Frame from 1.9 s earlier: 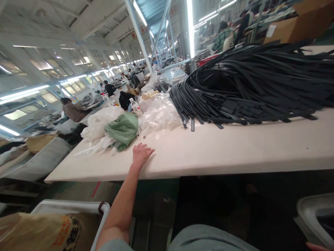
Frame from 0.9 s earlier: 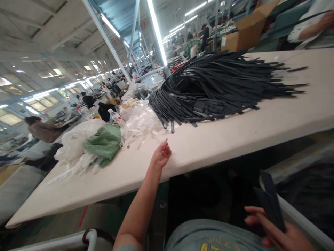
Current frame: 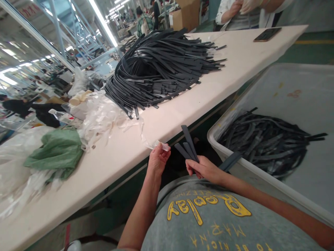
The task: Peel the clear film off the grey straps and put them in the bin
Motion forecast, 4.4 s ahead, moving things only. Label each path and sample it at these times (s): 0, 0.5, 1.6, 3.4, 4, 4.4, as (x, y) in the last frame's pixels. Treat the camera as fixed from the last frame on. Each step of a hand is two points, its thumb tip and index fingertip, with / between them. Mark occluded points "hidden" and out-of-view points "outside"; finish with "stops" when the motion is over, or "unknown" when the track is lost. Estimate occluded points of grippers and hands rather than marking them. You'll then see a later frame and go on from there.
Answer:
bunch of grey straps: (190, 149) (182, 152) (199, 156) (279, 210) (254, 179) (214, 160)
clear film sleeve: (154, 144) (153, 145) (163, 142) (218, 162) (180, 159) (183, 157)
left hand: (161, 142)/(163, 145) (164, 145)/(165, 148) (186, 158)/(190, 157) (263, 208)/(269, 196) (202, 167)/(204, 168) (191, 159)/(192, 161)
right hand: (185, 162)/(190, 171) (182, 166)/(185, 174) (198, 166)/(204, 178) unknown

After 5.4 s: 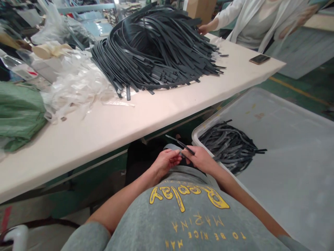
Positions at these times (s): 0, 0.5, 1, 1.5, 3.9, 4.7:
bunch of grey straps: (183, 146) (199, 165) (280, 195) (260, 127) (214, 130) (172, 131)
clear film sleeve: (173, 147) (181, 153) (183, 159) (226, 166) hidden hidden
clear film sleeve: hidden hidden hidden hidden (125, 107) (147, 126)
left hand: (181, 151)/(178, 155) (176, 148)/(182, 151) (176, 143)/(176, 142) (205, 156)/(206, 151) (139, 119)/(141, 119) (155, 139)/(158, 139)
right hand: (182, 149)/(187, 160) (190, 157)/(186, 157) (332, 195)/(302, 201) (242, 130)/(228, 133) (198, 140)/(190, 142) (163, 141)/(163, 148)

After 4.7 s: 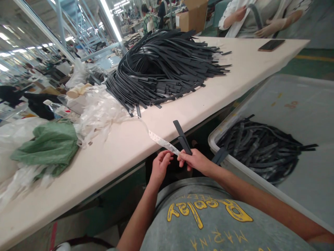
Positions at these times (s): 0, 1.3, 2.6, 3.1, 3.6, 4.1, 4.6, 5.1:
bunch of grey straps: (184, 142) (191, 138) (188, 153) (186, 153) (186, 150) (184, 152) (182, 150) (190, 164)
clear film sleeve: (159, 140) (155, 146) (156, 145) (158, 144) (155, 144) (156, 143) (154, 145) (150, 144)
left hand: (168, 152)/(171, 152) (171, 149)/(176, 149) (175, 151)/(175, 152) (176, 150)/(177, 151) (175, 150)/(177, 150) (173, 148)/(175, 151) (174, 148)/(175, 151) (169, 150)/(170, 152)
right hand: (177, 154)/(178, 161) (180, 149)/(182, 152) (188, 165)/(189, 176) (184, 162)/(186, 171) (186, 159)/(187, 168) (185, 162)/(187, 170) (182, 161)/(185, 170) (192, 168)/(196, 176)

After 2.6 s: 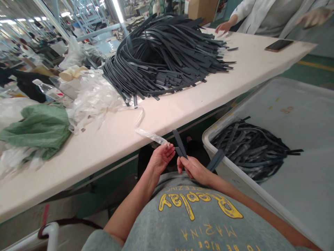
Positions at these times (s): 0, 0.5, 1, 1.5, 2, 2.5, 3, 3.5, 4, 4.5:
bunch of grey straps: (181, 146) (178, 146) (179, 144) (177, 146) (175, 143) (182, 157) (188, 159) (195, 162) (197, 163) (206, 170)
clear film sleeve: (150, 136) (152, 136) (149, 135) (150, 134) (148, 135) (144, 134) (154, 138) (159, 139) (158, 141) (165, 142)
left hand: (168, 143)/(168, 145) (169, 142)/(170, 144) (168, 142)/(170, 143) (166, 140)/(168, 143) (168, 141)/(168, 144) (162, 142)/(164, 144) (174, 151)/(176, 154) (189, 161)/(191, 162) (188, 160)/(189, 162) (195, 164)/(196, 163)
right hand: (179, 157)/(179, 168) (176, 155)/(177, 164) (178, 152)/(178, 160) (176, 154)/(177, 163) (174, 153)/(175, 162) (183, 160)/(186, 169) (188, 160)/(192, 171) (196, 163)/(199, 175) (198, 165)/(202, 175) (204, 169)/(209, 182)

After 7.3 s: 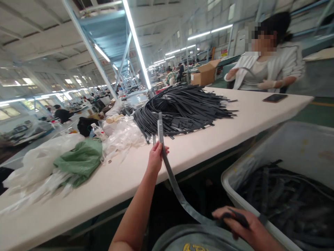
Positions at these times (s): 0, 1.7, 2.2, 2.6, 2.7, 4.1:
bunch of grey straps: (232, 218) hidden hidden hidden hidden (188, 188)
clear film sleeve: hidden hidden (131, 148) (142, 151) (148, 152) (157, 158)
left hand: (161, 142)/(162, 141) (125, 156)/(123, 154) (131, 148)/(132, 151) unknown

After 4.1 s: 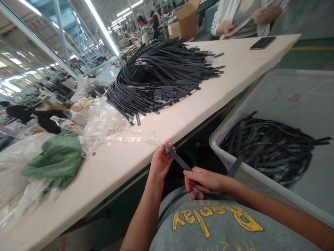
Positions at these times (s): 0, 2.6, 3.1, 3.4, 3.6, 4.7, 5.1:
bunch of grey straps: (181, 161) (206, 177) (212, 166) (199, 186) (188, 177) (234, 143) hidden
clear film sleeve: (144, 139) (171, 146) (179, 145) (182, 166) (171, 161) (224, 168) hidden
left hand: (163, 144)/(166, 143) (201, 169)/(204, 169) (205, 162)/(209, 163) (159, 136)/(165, 135) (140, 122)/(142, 120) (213, 173)/(214, 166) (149, 145)/(150, 140)

